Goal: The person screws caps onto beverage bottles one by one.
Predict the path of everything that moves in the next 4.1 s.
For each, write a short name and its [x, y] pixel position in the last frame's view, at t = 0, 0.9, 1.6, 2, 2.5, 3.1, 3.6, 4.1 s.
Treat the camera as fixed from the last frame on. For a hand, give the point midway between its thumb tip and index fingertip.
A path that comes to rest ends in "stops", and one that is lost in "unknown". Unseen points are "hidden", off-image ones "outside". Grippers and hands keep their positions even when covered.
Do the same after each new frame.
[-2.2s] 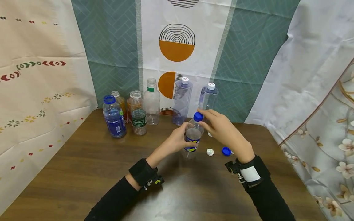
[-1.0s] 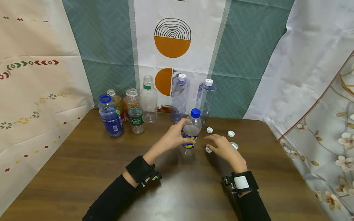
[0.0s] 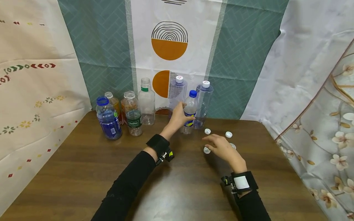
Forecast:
left hand: [189, 111] [173, 122] [103, 132] [95, 125] [103, 119] [105, 117] stops
right hand: [203, 143] [213, 141] [214, 141] [213, 142] stops

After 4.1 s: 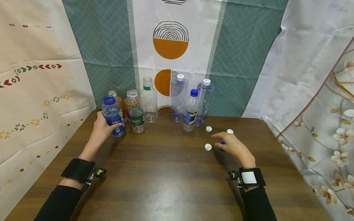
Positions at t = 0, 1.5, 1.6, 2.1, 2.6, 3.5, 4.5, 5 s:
blue wide-mouth bottle: [114, 117] [156, 125] [160, 126] [174, 129] [181, 135] stops
left hand: [111, 117] [154, 126] [158, 126] [172, 130] [179, 135] stops
right hand: [213, 141] [211, 143] [211, 143] [210, 143] [211, 143] [219, 146] [219, 142] [218, 140]

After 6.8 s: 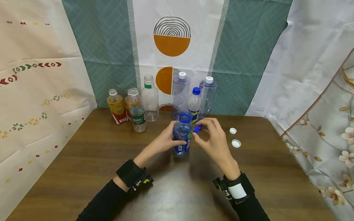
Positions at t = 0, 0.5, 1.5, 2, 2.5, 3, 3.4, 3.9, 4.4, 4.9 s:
large blue cap: [197, 129] [192, 116] [185, 115] stops
right hand: [194, 130] [190, 119] [183, 118] [183, 117] [182, 119] stops

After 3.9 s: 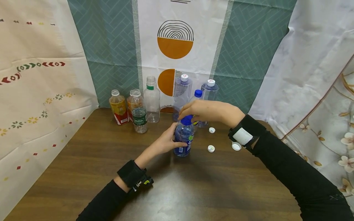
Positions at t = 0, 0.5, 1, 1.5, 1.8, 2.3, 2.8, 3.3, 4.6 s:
blue wide-mouth bottle: [184, 136] [184, 136] [184, 137] [184, 138] [185, 137] [185, 137] [185, 137] [184, 136] [176, 114]
large blue cap: [186, 119] [186, 119] [186, 119] [187, 121] [187, 120] [187, 121] [187, 119] [187, 119] [179, 98]
left hand: [183, 133] [183, 133] [184, 133] [184, 133] [184, 134] [184, 133] [184, 134] [184, 135] [174, 113]
right hand: [183, 122] [182, 122] [182, 120] [186, 122] [185, 123] [184, 122] [191, 122] [201, 142] [204, 147]

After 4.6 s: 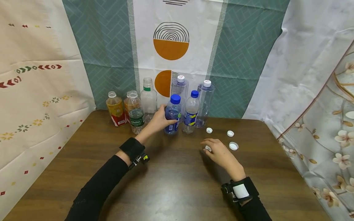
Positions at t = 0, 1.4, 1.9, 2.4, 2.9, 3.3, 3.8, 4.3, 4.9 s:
clear bottle with dark green label: [136, 115] [136, 115] [136, 115] [136, 115] [137, 114] [141, 116] [167, 127] [184, 139] [186, 141]
left hand: [171, 113] [156, 110] [122, 113] [131, 115] [134, 113] [138, 113] [165, 126] [183, 139] [186, 142]
right hand: [201, 146] [209, 143] [215, 141] [213, 143] [212, 144] [212, 144] [211, 144] [211, 145] [213, 138]

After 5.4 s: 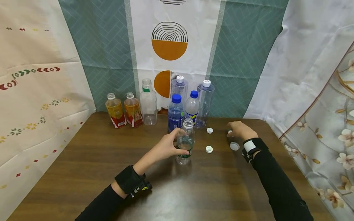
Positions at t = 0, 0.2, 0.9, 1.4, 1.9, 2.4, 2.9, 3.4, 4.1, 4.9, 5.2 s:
white cap with green logo: [230, 133] [230, 133] [230, 135] [230, 135] [231, 133] [224, 130] [209, 127] [201, 121] [191, 118] [188, 120] [187, 121]
right hand: [226, 132] [227, 134] [228, 136] [228, 136] [229, 134] [222, 133] [206, 127] [196, 121] [188, 120] [185, 124] [187, 124]

